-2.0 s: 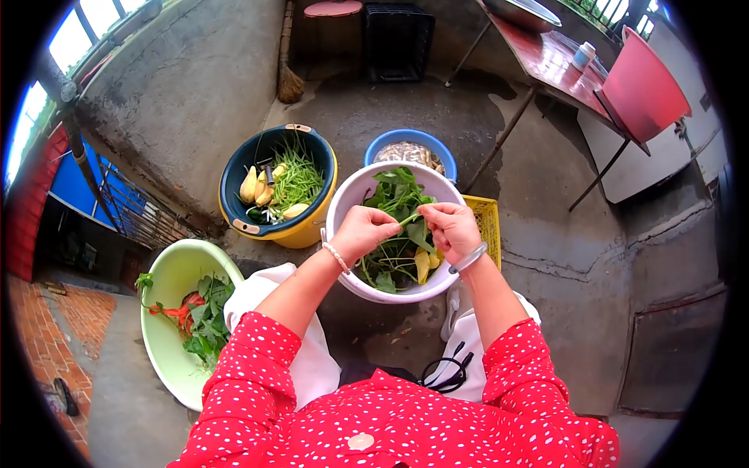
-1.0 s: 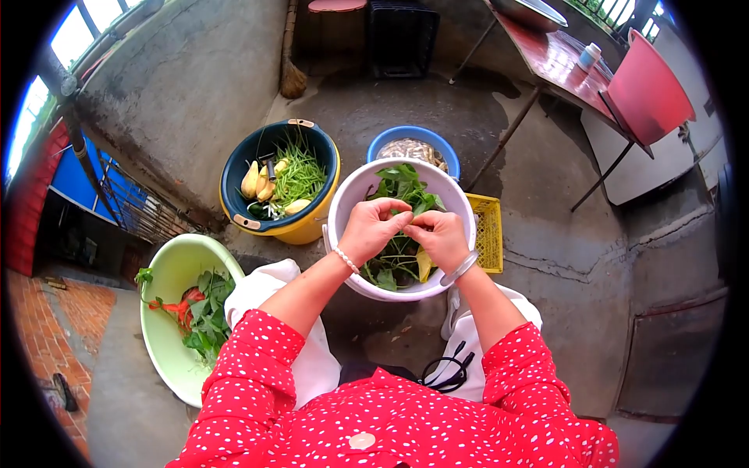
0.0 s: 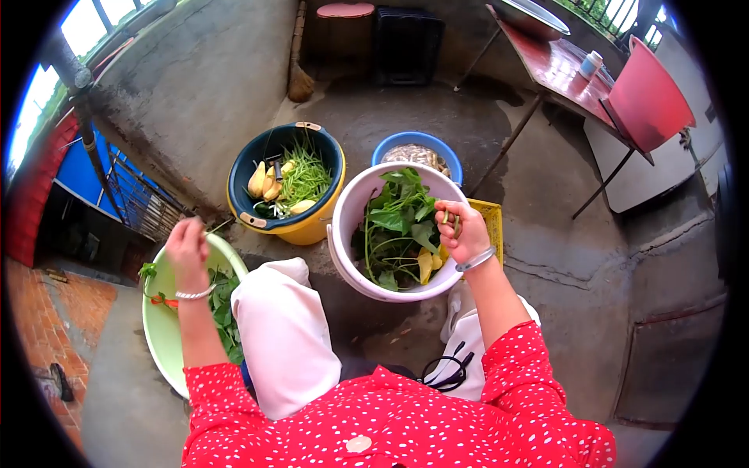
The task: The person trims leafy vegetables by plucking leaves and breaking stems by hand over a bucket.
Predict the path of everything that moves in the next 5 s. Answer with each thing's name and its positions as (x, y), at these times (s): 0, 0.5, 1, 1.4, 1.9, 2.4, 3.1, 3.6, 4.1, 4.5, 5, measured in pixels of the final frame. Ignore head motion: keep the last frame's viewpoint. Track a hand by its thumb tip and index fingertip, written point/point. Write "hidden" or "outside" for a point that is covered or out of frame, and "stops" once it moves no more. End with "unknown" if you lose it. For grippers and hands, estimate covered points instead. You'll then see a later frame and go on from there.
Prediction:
short green stem pieces: (452, 222) (439, 234) (437, 232) (433, 232) hidden hidden hidden hidden hidden hidden hidden
long leafy green vine: hidden hidden hidden hidden hidden (371, 251) (380, 206) (421, 208) (409, 208) (341, 182) (382, 196)
left hand: (195, 221)/(200, 225) (208, 330)/(203, 328) (243, 236)/(240, 235) (439, 241)/(427, 234) (365, 199)/(365, 198) (372, 234)/(366, 222) (391, 209)/(389, 210) (397, 208)/(399, 190) (398, 227)/(407, 223) (349, 167)/(358, 164) (382, 171)/(394, 167)
right hand: (450, 203)/(442, 205) (438, 210)/(432, 213) (449, 202)/(432, 208) (446, 204)/(422, 209) (442, 202)/(423, 206) (452, 197)/(437, 198) (437, 212)/(431, 209) (412, 223)/(417, 230) (453, 197)/(438, 187) (452, 204)/(449, 194) (384, 255)/(382, 226)

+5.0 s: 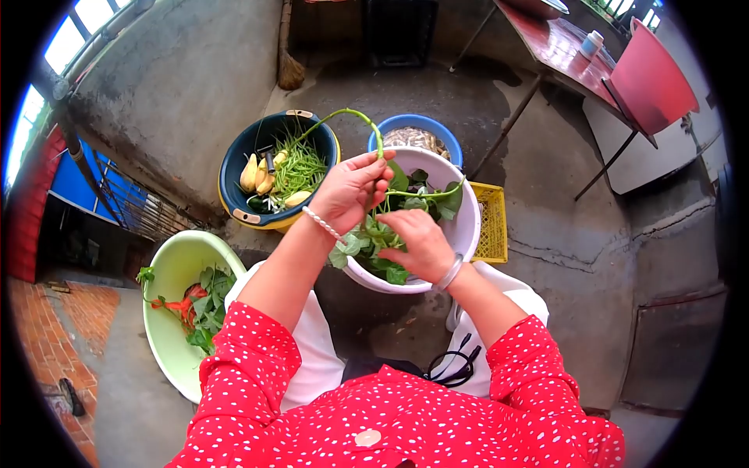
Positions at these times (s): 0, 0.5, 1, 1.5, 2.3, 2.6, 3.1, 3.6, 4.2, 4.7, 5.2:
long leafy green vine: (382, 187) (413, 201) (419, 223) (422, 215) (439, 192) (433, 203) (441, 198) stops
thin green leaf stalk: hidden hidden hidden hidden (440, 221) (422, 203) (409, 211) (414, 213) (423, 204) (452, 197) (458, 191)
left hand: (380, 159)/(393, 155) (407, 208)/(406, 200) (397, 236)/(393, 234) (376, 182)/(374, 180) (438, 276)/(445, 271) (408, 208)/(426, 200) (399, 211)/(399, 209) (407, 213)/(408, 210) (410, 217)/(408, 217) (396, 224)/(395, 224) (376, 221)/(377, 220)
right hand: (385, 250)/(382, 219) (401, 227)/(403, 218) (401, 258)/(408, 256) (410, 250)/(424, 250) (432, 193)/(422, 199) (420, 216)/(417, 215) (417, 216)/(418, 213) (419, 220)/(420, 214) (435, 195)/(434, 193) (504, 162)/(503, 158) (538, 159)/(535, 159)

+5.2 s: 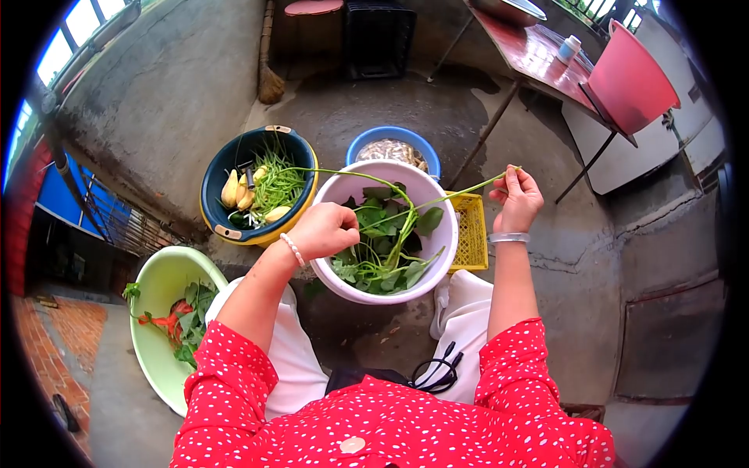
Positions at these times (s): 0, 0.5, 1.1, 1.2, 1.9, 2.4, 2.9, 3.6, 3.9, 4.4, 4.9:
thin green leaf stalk: (431, 202) (422, 201) (406, 211) (401, 209) (397, 215) (395, 194) (387, 219) (402, 212) (411, 211) (403, 212) (387, 228)
left hand: (352, 235)/(352, 234) (379, 220)/(379, 204) (371, 229)/(368, 230) (362, 227)/(359, 227) (374, 231)/(371, 232) (379, 213)/(377, 215) (390, 215)/(393, 201) (386, 209)/(391, 210) (380, 211)/(382, 212) (378, 228)/(375, 225) (371, 230)/(371, 227)
right hand: (512, 168)/(509, 167) (467, 172)/(464, 173) (442, 185)/(444, 175) (449, 186)/(454, 170) (426, 201)/(423, 202) (457, 181)/(453, 182) (394, 230)/(395, 225) (418, 204)/(414, 207) (453, 184)/(449, 188) (430, 188)/(430, 188) (404, 231)/(401, 227)

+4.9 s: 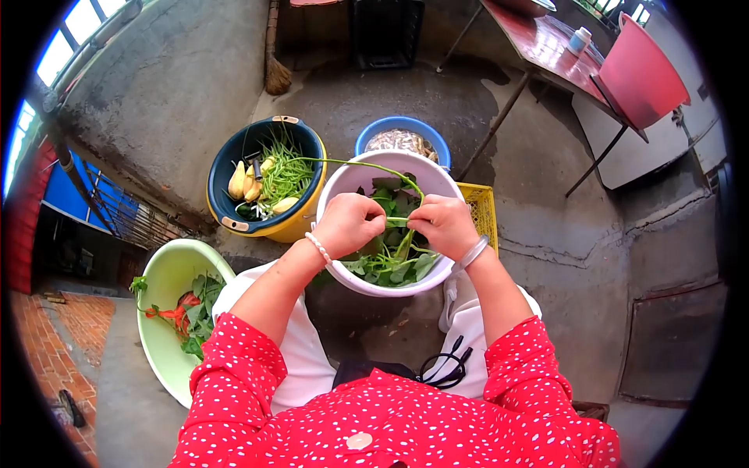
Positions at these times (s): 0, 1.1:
left hand: (381, 222)/(380, 218) (408, 223)/(406, 218)
right hand: (414, 222)/(412, 218) (410, 208)/(409, 205)

